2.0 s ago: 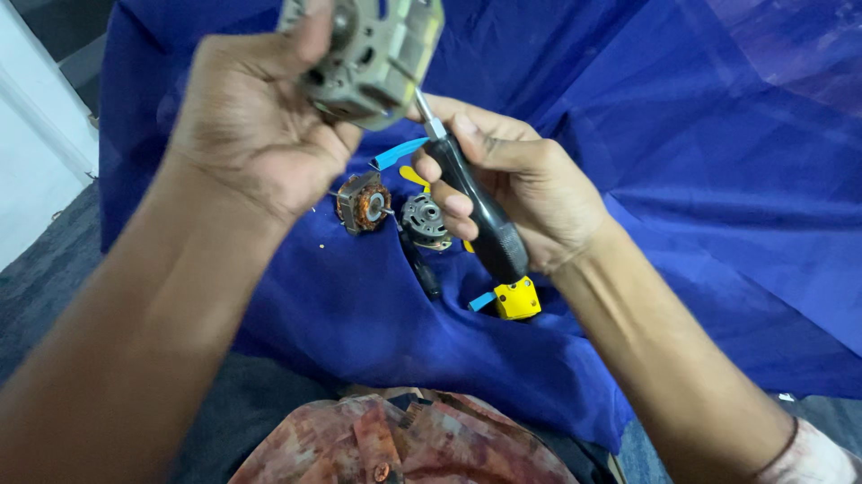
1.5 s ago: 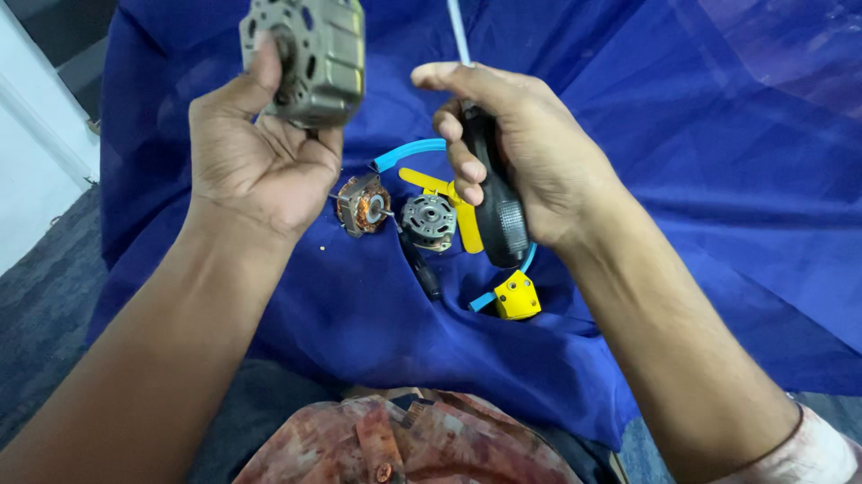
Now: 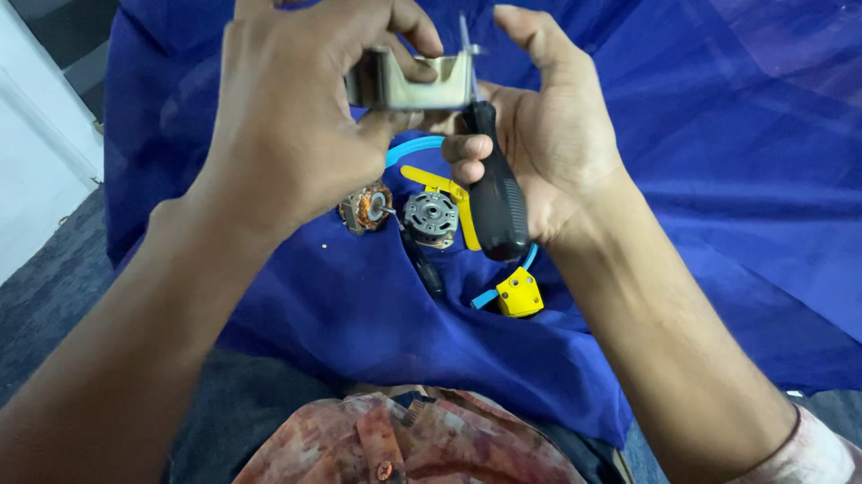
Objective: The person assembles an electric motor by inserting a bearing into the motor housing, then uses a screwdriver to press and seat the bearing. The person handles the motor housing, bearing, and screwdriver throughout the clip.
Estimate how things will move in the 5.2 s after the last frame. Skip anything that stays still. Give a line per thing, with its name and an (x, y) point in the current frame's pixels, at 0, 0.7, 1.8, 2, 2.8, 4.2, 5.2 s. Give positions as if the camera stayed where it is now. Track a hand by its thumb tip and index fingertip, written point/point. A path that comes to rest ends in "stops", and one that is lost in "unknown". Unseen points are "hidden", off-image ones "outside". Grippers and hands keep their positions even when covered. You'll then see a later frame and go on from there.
metal motor housing with bearing: (411, 78) (413, 61) (451, 53) (439, 56) (433, 42) (301, 33) (300, 28)
black-handled screwdriver: (488, 155) (499, 152) (512, 156) (513, 155) (505, 152) (472, 63) (493, 51)
left hand: (405, 105)/(414, 49) (396, 93)/(402, 38) (400, 47)/(395, 19) (422, 9)/(420, 6) outside (282, 1)/outside outside
right hand: (499, 19)/(434, 84) (471, 25)/(464, 45) (463, 45)/(496, 31) (463, 34)/(498, 28) (462, 20)/(477, 20) (468, 88)/(468, 58) (484, 68)/(483, 47)

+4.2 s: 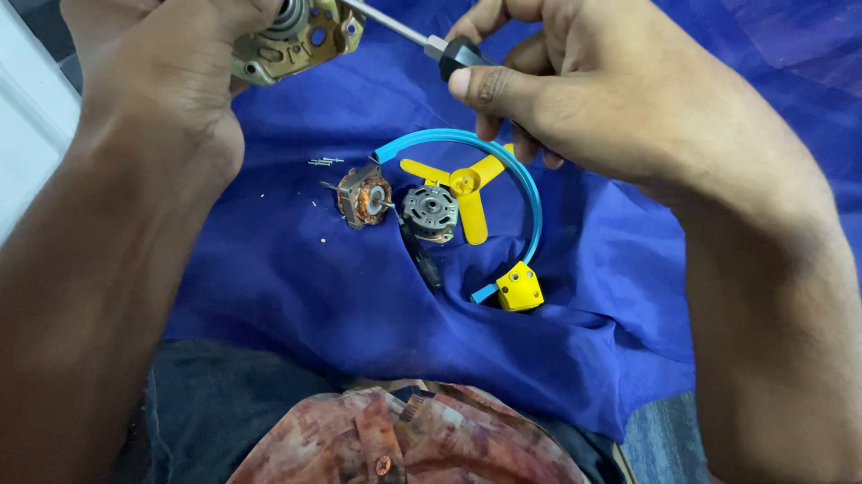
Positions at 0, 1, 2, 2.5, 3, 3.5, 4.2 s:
metal motor housing with bearing: (294, 30) (293, 25) (309, 48) (290, 34) (337, 35) (386, 46) (383, 54)
black-handled screwdriver: (465, 59) (485, 47) (445, 133) (510, 148) (485, 79) (479, 98) (491, 110)
left hand: outside outside (296, 13)/outside outside unknown
right hand: (461, 84)/(460, 54) (476, 64)/(475, 43) (414, 137)/(427, 167) (456, 85)/(451, 152) (394, 21)/(416, 43) (400, 28)/(423, 60) (410, 25)/(433, 53)

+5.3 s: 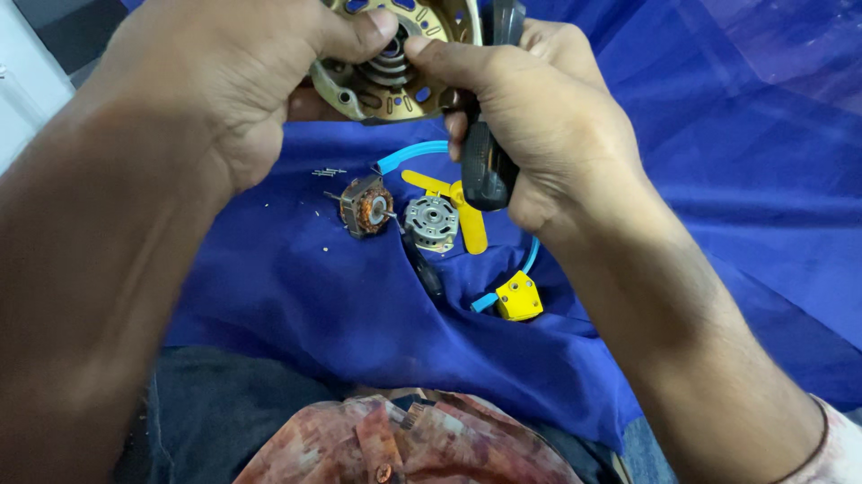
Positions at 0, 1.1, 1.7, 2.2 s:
black-handled screwdriver: (492, 114) (503, 105) stops
right hand: (419, 41)/(430, 61) (427, 34)/(434, 49) (434, 29)/(441, 33) (437, 32)/(440, 49)

